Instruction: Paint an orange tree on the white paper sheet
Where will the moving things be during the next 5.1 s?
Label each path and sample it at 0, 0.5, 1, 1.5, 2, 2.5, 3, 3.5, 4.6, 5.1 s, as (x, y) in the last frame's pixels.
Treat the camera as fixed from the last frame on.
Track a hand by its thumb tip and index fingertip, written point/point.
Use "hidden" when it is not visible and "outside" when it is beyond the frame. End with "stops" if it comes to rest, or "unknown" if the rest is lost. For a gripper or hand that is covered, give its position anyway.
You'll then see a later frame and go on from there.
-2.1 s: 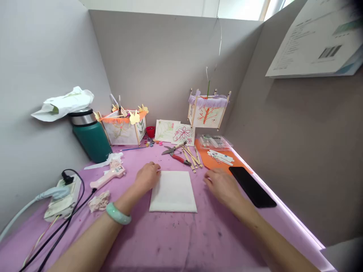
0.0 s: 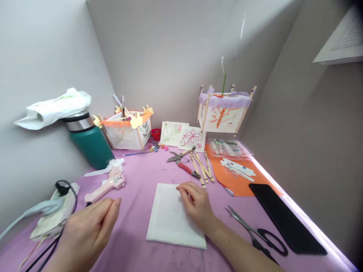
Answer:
red-handled shears: (181, 163) (181, 163) (181, 163) (181, 163) (182, 159) (225, 147) (223, 146) stops
left hand: (119, 207)/(112, 224) outside unknown
right hand: (183, 190)/(176, 192) (181, 192)/(178, 192) (180, 192)/(178, 192) (188, 174)/(186, 170) (191, 168)/(193, 166) (233, 155)/(234, 157) (227, 154)/(232, 155) (210, 172)/(209, 174) (191, 183)/(188, 185) (194, 180)/(189, 179)

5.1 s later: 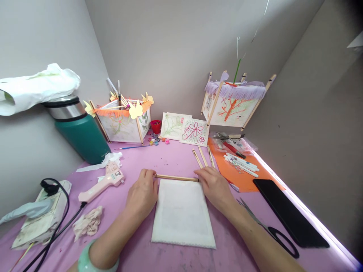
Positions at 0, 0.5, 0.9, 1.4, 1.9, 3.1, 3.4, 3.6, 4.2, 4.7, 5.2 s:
bamboo stick: (177, 178) (179, 178) (178, 178) (179, 179) (181, 171) (181, 179) (181, 179) (180, 180) (180, 180) (202, 167) (202, 161)
left hand: (154, 180)/(155, 176) (156, 180)/(159, 176) (154, 179)/(158, 175) (155, 176)/(157, 177) (164, 172)/(162, 170) (155, 178)/(159, 174) (157, 180)/(158, 176) (156, 180)/(161, 176) (157, 179)/(160, 178) (159, 179)/(160, 175) (161, 180)/(162, 180)
right hand: (200, 176)/(193, 174) (202, 178)/(199, 179) (204, 179)/(201, 181) (204, 179)/(201, 180) (208, 169)/(204, 170) (207, 179)/(203, 180) (206, 181)/(200, 182) (206, 180)/(200, 182) (206, 180)/(200, 182) (213, 180)/(211, 178) (214, 175)/(211, 167)

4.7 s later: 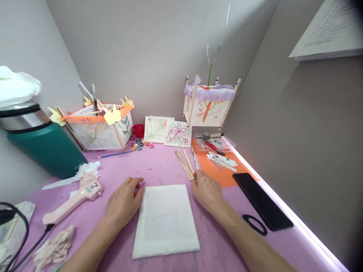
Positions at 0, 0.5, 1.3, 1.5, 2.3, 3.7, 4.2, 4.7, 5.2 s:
left hand: (142, 186)/(143, 182) (144, 186)/(146, 187) (146, 187)/(147, 189) (145, 187)/(147, 189) (145, 187)/(147, 189) (151, 185)/(152, 187) (150, 186)/(153, 187) (147, 189)/(152, 189) (143, 188)/(149, 189)
right hand: (196, 180)/(195, 178) (197, 175)/(194, 167) (178, 182)/(180, 184) (179, 183)/(180, 186) (181, 184)/(180, 186) (182, 180)/(182, 184) stops

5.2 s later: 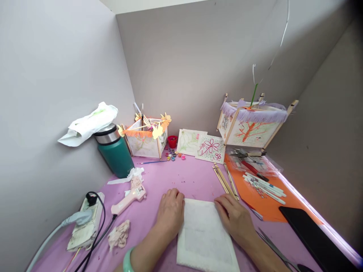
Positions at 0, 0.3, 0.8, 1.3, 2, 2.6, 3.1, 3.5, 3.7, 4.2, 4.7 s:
blue paintbrush: (151, 162) (151, 162) (151, 162) (151, 162) (151, 162) (151, 162) (161, 161) (208, 188) (237, 208) (232, 206) (236, 205)
yellow and blue paint pots: (171, 159) (171, 159) (171, 159) (171, 159) (171, 159) (171, 159) (171, 159) (171, 159) (171, 159) (176, 157) (190, 176)
purple, black and white paint pots: (172, 153) (172, 153) (172, 153) (172, 153) (172, 153) (172, 153) (172, 153) (172, 153) (172, 153) (176, 152) (193, 169)
left hand: (180, 200)/(184, 201) (181, 200)/(184, 201) (181, 200)/(184, 202) (181, 200)/(184, 201) (181, 200)/(184, 201) (175, 186)/(176, 185) (161, 164)/(158, 160) (193, 185)/(197, 187) (215, 198)/(217, 202) (178, 159)/(175, 152) (189, 180)/(188, 170)
right hand: (218, 202)/(215, 203) (219, 202)/(216, 205) (219, 202)/(216, 205) (218, 202)/(215, 205) (219, 204)/(216, 206) (219, 203)/(215, 205) (219, 202)/(215, 206) (216, 205)/(212, 196) (227, 202)/(217, 197) (230, 202)/(219, 202) (233, 202)/(222, 201)

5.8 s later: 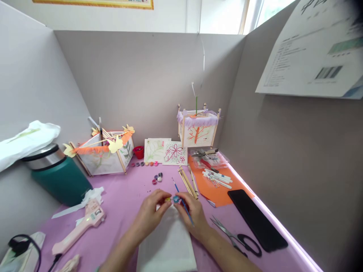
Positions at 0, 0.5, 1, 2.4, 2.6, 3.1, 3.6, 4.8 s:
blue paintbrush: (183, 202) (186, 198) (184, 198) (184, 197) (186, 197) (192, 203) (196, 209) (184, 206)
yellow and blue paint pots: (172, 199) (177, 204) (177, 202) (139, 191) stops
pink and orange paint pot strip: (146, 164) (146, 164) (146, 164) (153, 163) (155, 156) (175, 192) (181, 194) (180, 196)
left hand: (172, 201)/(174, 199) (179, 212)/(177, 211) (176, 208)/(177, 201) (152, 162)/(152, 163) (156, 160)/(156, 161) (176, 193)/(179, 189) (178, 198)/(186, 189) (175, 198)/(178, 199)
right hand: (177, 204)/(175, 195) (177, 201)/(177, 200) (176, 203)/(178, 198) (182, 201)/(177, 197) (183, 200)/(179, 196) (183, 196)/(183, 189) (181, 195)/(179, 204) (181, 198)/(177, 203)

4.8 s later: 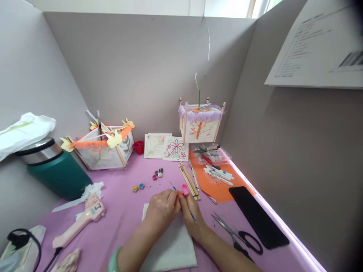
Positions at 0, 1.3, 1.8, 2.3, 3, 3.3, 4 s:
blue paintbrush: (185, 204) (192, 197) (193, 190) (183, 187) stops
pink and orange paint pot strip: (180, 193) (166, 184) stops
left hand: (175, 195)/(179, 196) (168, 183)/(168, 184) (165, 181)/(169, 184) (165, 183)/(168, 184) (164, 180)/(165, 181) (164, 182)/(167, 183) (168, 189)/(168, 182)
right hand: (181, 195)/(177, 200) (186, 192)/(183, 187) (186, 188)/(180, 186) (178, 187)/(173, 188) (177, 190)/(172, 190) (179, 190)/(174, 189) (180, 189)/(175, 188)

